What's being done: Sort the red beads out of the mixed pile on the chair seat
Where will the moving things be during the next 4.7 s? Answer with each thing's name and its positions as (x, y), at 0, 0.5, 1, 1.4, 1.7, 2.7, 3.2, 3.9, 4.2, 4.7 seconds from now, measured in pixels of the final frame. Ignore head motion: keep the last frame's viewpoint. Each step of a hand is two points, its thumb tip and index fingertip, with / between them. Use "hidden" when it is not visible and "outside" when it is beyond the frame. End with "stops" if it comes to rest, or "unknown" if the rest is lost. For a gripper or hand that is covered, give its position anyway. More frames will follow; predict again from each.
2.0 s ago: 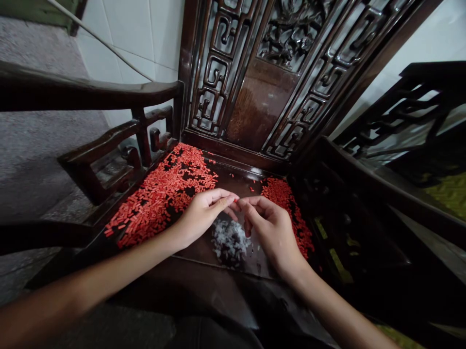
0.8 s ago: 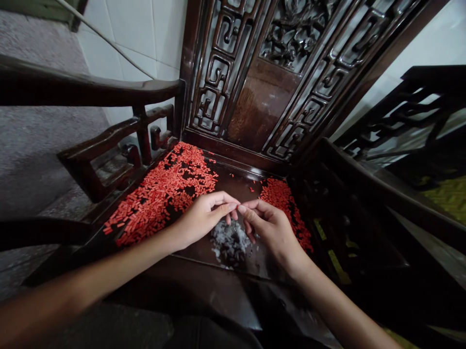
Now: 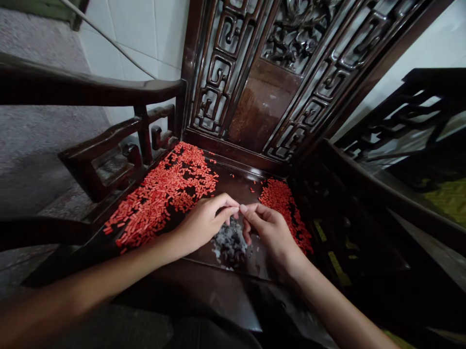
small red bead: (240, 207) (238, 204) (235, 203) (235, 205) (237, 205) (236, 200) (235, 199) (248, 200) hidden hidden
left hand: (236, 209)/(238, 213) (235, 207)/(235, 210) (234, 206)/(234, 209) (236, 208)/(235, 211) (237, 209)/(236, 211) (235, 204)/(233, 208) (233, 202)/(233, 206) (233, 206)/(235, 197) (215, 202)/(214, 196) (200, 191)/(199, 193)
right hand: (242, 205)/(241, 218) (242, 201)/(240, 211) (240, 203)/(236, 211) (241, 204)/(239, 211) (242, 202)/(241, 209) (241, 198)/(239, 205) (241, 197)/(237, 204) (251, 199)/(247, 203) (259, 210)/(270, 195) (238, 219)/(246, 201)

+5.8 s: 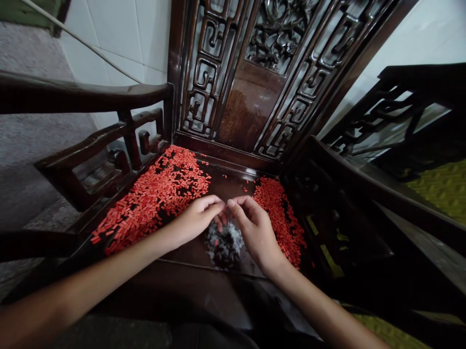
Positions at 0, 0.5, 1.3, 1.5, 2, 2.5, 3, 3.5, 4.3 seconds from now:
small red bead: (226, 203) (243, 201) (249, 203) (251, 203) (244, 209) stops
left hand: (227, 204)/(226, 215) (218, 212)/(218, 210) (242, 242)/(242, 236) (241, 226)/(243, 224) (242, 212)/(242, 209) (239, 209)/(244, 208) (242, 211)/(245, 210) stops
right hand: (232, 201)/(228, 210) (244, 201)/(243, 211) (250, 202)/(250, 211) (251, 203)/(250, 213) (248, 206)/(244, 215) (249, 210)/(244, 218) (251, 209)/(245, 218) (251, 209)/(246, 219) (250, 211)/(249, 223)

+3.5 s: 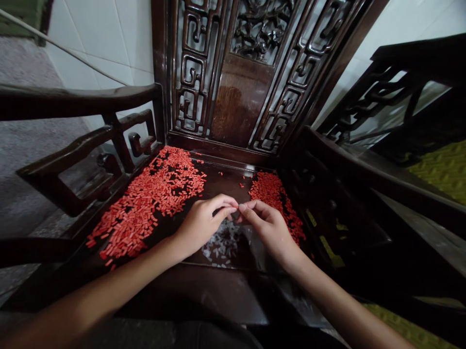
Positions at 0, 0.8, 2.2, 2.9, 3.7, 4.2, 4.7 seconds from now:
small red bead: (239, 207) (238, 207) (238, 207) (230, 196) (221, 190) (222, 193) hidden
left hand: (234, 208)/(238, 208) (234, 207)/(238, 207) (234, 206)/(239, 207) (232, 198)/(233, 206) (224, 193)/(228, 196) (225, 195)/(226, 200) (210, 201)/(207, 194)
right hand: (242, 204)/(239, 215) (242, 206)/(242, 218) (239, 208)/(240, 219) (235, 195)/(236, 202) (225, 190)/(226, 197) (225, 194)/(226, 202) (247, 207)/(248, 205)

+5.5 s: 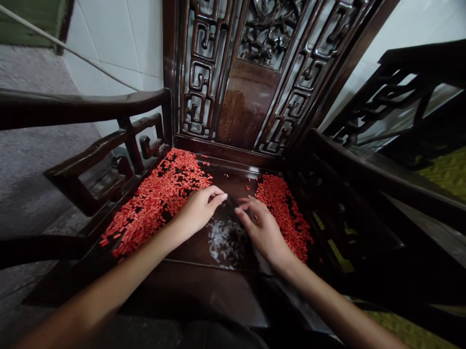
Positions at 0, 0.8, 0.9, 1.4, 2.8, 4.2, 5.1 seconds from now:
small red bead: (226, 196) (234, 198) (235, 200) (235, 200) (229, 195) (235, 200) (233, 199)
left hand: (225, 195)/(224, 200) (236, 197)/(237, 205) (237, 199)/(238, 207) (236, 200)/(238, 207) (231, 195)/(231, 198) (235, 202)/(237, 203) (234, 199)/(234, 200)
right hand: (238, 210)/(236, 212) (241, 201)/(240, 206) (242, 201)/(242, 205) (249, 200)/(247, 201) (241, 208)/(240, 217) (259, 254)/(260, 215) (242, 234)/(252, 222)

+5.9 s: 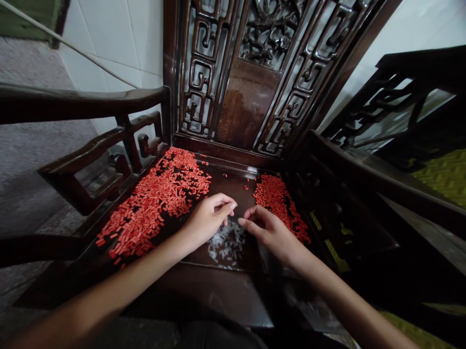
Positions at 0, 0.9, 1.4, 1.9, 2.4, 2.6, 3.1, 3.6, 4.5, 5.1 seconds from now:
small red bead: (236, 204) (237, 204) (242, 206) (243, 208) (241, 204) (242, 204) (238, 199) (233, 195) (245, 207) (245, 211)
left hand: (236, 203)/(236, 207) (238, 204)/(238, 208) (243, 205)/(243, 211) (242, 207)/(244, 210) (241, 208)/(243, 204) (241, 207)/(241, 205) (238, 199)/(238, 200) (234, 195)/(242, 194) (246, 209)/(244, 208) (245, 211)/(242, 213)
right hand: (240, 221)/(244, 220) (244, 213)/(244, 227) (249, 207)/(246, 220) stops

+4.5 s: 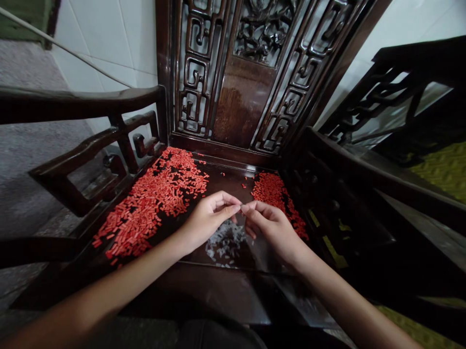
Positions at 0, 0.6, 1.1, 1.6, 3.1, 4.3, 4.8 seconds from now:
left hand: (242, 207)/(240, 206) (241, 209)/(238, 211) (240, 206)/(237, 206) (241, 208)/(238, 210) (247, 213)/(242, 216) (211, 188)/(209, 184) (204, 196)/(200, 196)
right hand: (245, 205)/(243, 219) (244, 206)/(244, 221) (245, 205)/(243, 217) (244, 209)/(242, 222) (252, 210)/(251, 230) (241, 209)/(243, 220) (233, 203)/(236, 215)

